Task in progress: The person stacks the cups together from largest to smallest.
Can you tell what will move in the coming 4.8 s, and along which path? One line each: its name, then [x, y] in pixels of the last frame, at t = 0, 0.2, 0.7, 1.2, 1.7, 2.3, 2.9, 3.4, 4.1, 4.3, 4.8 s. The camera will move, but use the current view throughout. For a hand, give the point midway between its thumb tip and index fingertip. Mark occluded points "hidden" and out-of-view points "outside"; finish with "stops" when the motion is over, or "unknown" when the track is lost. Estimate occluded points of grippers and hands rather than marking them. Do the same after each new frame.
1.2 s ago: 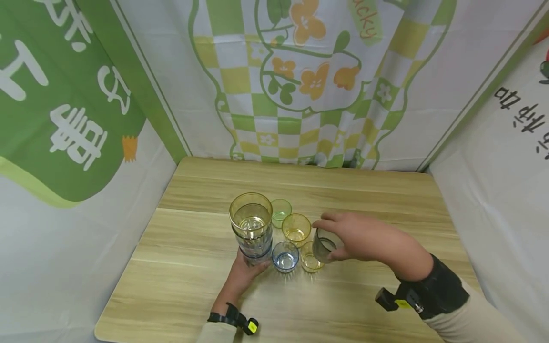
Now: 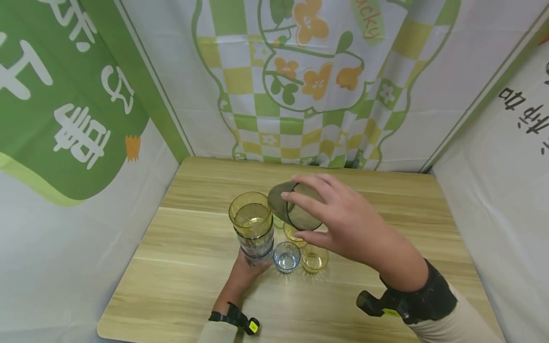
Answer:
smoky gray cup: [294, 205] [280, 204] [263, 209] [252, 207] stops
larger yellow cup: [293, 235] [293, 235] [293, 235] [293, 235] [293, 235] [293, 235] [296, 228] [295, 226] [312, 219] [322, 218] [346, 227]
right hand: [282, 215] [271, 217] [247, 217] [240, 226] [251, 208] [284, 211] [280, 223] [278, 225] [294, 217] [306, 215] [329, 222]

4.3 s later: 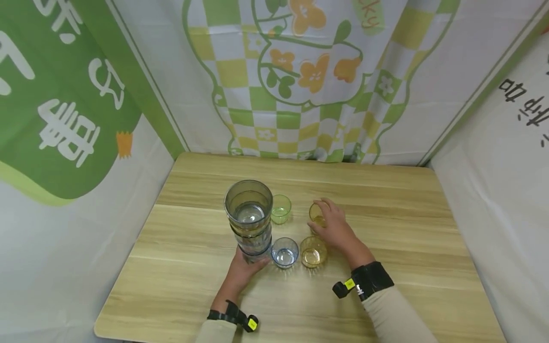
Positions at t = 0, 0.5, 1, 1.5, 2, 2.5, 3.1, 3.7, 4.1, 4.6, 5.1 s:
larger yellow cup: [320, 215] [344, 224] [351, 241] [351, 254] [350, 262] [351, 266] [350, 250] [334, 232] [316, 216] [300, 188] [277, 183]
right hand: [303, 211] [327, 218] [333, 236] [332, 251] [335, 259] [336, 265] [334, 250] [316, 233] [296, 224] [276, 197] [255, 196]

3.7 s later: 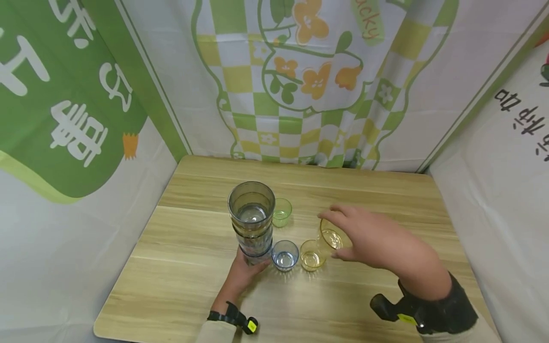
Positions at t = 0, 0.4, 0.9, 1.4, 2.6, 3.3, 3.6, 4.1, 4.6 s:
larger yellow cup: [335, 234] [317, 218] [302, 190] [279, 186] [250, 197] stops
right hand: [318, 233] [298, 224] [279, 197] [260, 195] [272, 206] [298, 235] [297, 238] [289, 250] [292, 256]

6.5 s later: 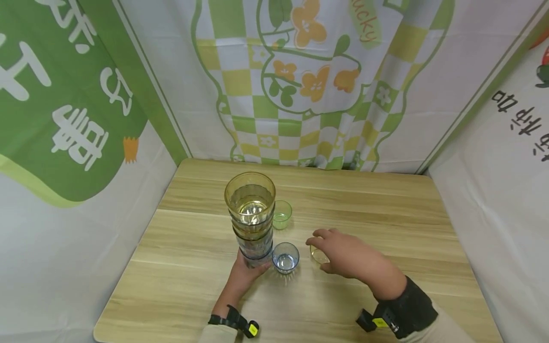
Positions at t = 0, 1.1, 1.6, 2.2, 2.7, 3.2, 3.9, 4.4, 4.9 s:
smaller yellow cup: [320, 253] [307, 193] [293, 183] [271, 192] [250, 195] stops
right hand: [307, 254] [287, 202] [279, 192] [256, 199] [252, 202] [263, 209] [279, 216] [271, 240] [269, 251]

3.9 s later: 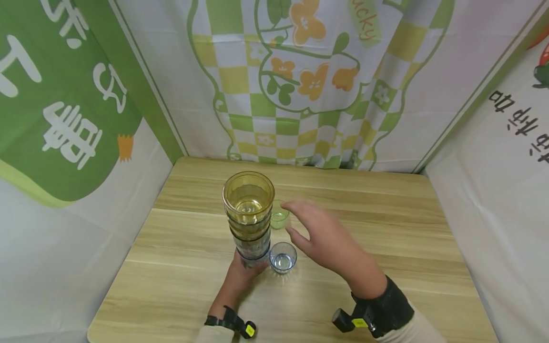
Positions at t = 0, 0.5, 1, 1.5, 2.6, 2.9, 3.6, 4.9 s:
small blue cup: [282, 258] [282, 258] [281, 259] [280, 259] [292, 277] [298, 265] [304, 214] [254, 185]
right hand: [277, 217] [268, 240] [266, 250] [266, 256] [282, 275] [288, 265] [290, 215] [238, 195]

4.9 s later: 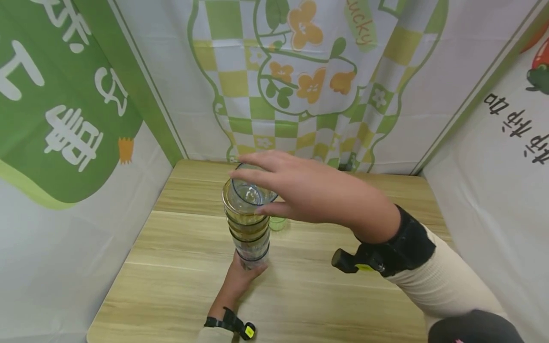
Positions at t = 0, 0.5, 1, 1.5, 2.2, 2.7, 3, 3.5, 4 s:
small green cup: [278, 222] [278, 222] [278, 222] [278, 222] [278, 222] [275, 218] [273, 219] [277, 231] [288, 251]
right hand: [238, 195] [244, 196] [268, 163] [284, 175] [270, 203] [257, 210] [257, 212] [267, 229] [279, 248]

